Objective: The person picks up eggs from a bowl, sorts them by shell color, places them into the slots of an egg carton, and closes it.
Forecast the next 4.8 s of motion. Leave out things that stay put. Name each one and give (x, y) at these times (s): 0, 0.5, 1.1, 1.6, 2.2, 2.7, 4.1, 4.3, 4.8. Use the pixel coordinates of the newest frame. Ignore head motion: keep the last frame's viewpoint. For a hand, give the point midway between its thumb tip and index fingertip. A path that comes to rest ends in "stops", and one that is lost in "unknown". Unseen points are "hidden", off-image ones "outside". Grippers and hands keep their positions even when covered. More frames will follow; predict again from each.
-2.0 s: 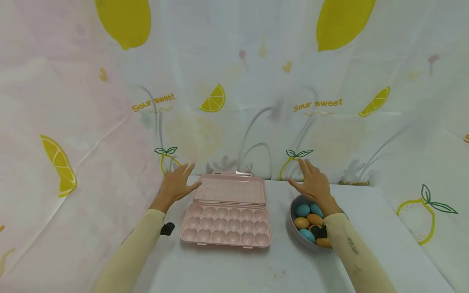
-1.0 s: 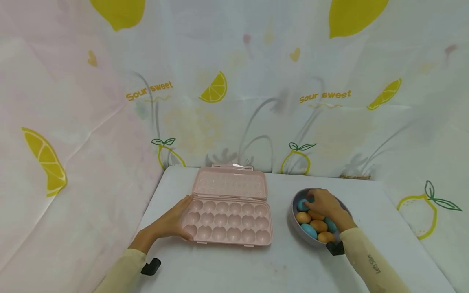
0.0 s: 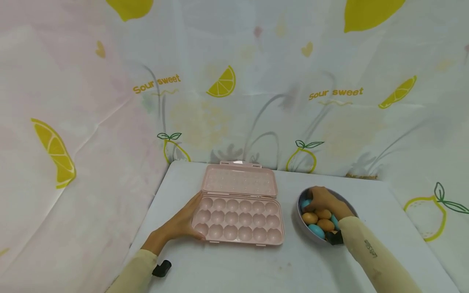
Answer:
blue egg: (307, 204) (311, 202) (301, 180) (264, 175) (233, 183) (215, 194) (206, 203) stops
right hand: (303, 206) (304, 202) (294, 180) (258, 174) (228, 183) (209, 196) (200, 205) (200, 205) (219, 190)

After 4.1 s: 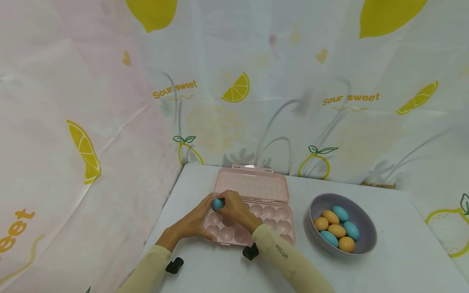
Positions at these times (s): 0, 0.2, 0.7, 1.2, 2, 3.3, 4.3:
blue egg: (340, 213) (340, 213) (340, 213) (340, 213) (340, 213) (342, 219) (311, 184)
right hand: (212, 206) (212, 206) (231, 193) (300, 188) (332, 204) (336, 217) (303, 186)

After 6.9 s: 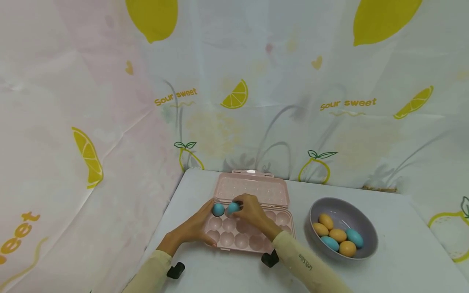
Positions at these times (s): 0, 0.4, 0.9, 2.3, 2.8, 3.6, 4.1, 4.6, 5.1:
blue egg: (355, 238) (355, 238) (355, 238) (355, 238) (351, 233) (344, 221) (300, 199) (260, 199) (246, 207)
right hand: (228, 209) (226, 211) (225, 212) (333, 216) (346, 234) (338, 226) (294, 201) (252, 201) (238, 209)

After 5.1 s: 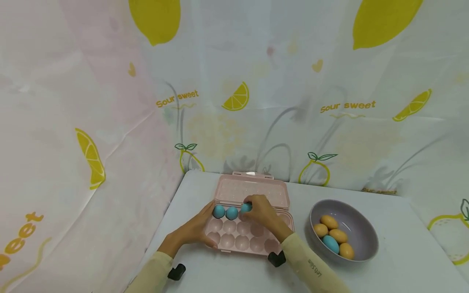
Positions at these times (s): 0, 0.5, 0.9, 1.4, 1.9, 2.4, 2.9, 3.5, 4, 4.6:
blue egg: (331, 244) (331, 244) (331, 244) (331, 244) (331, 244) (329, 242) (327, 239) (310, 210) (284, 203) (263, 207)
right hand: (239, 211) (238, 214) (264, 201) (314, 203) (329, 233) (329, 244) (325, 241) (302, 211) (276, 203) (256, 208)

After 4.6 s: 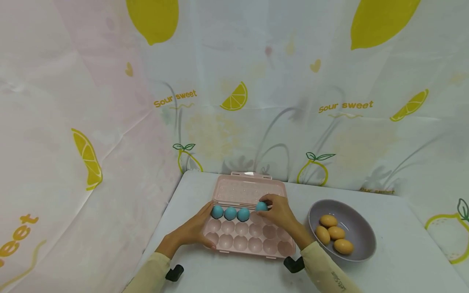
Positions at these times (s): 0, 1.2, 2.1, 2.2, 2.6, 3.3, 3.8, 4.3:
blue egg: (262, 207) (256, 215) stops
right hand: (254, 208) (249, 213) (276, 201) (284, 199) (313, 203) (324, 220) stops

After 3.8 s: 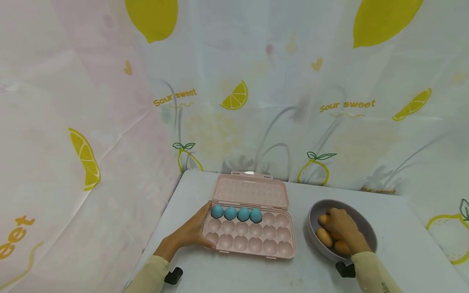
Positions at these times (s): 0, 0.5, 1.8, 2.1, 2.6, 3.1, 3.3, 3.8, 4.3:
brown egg: (324, 219) (326, 216) (279, 191) (258, 194) (231, 209) (221, 217) (218, 220) (215, 224) (214, 225)
right hand: (323, 223) (325, 220) (272, 191) (251, 195) (224, 210) (214, 218) (210, 221) stops

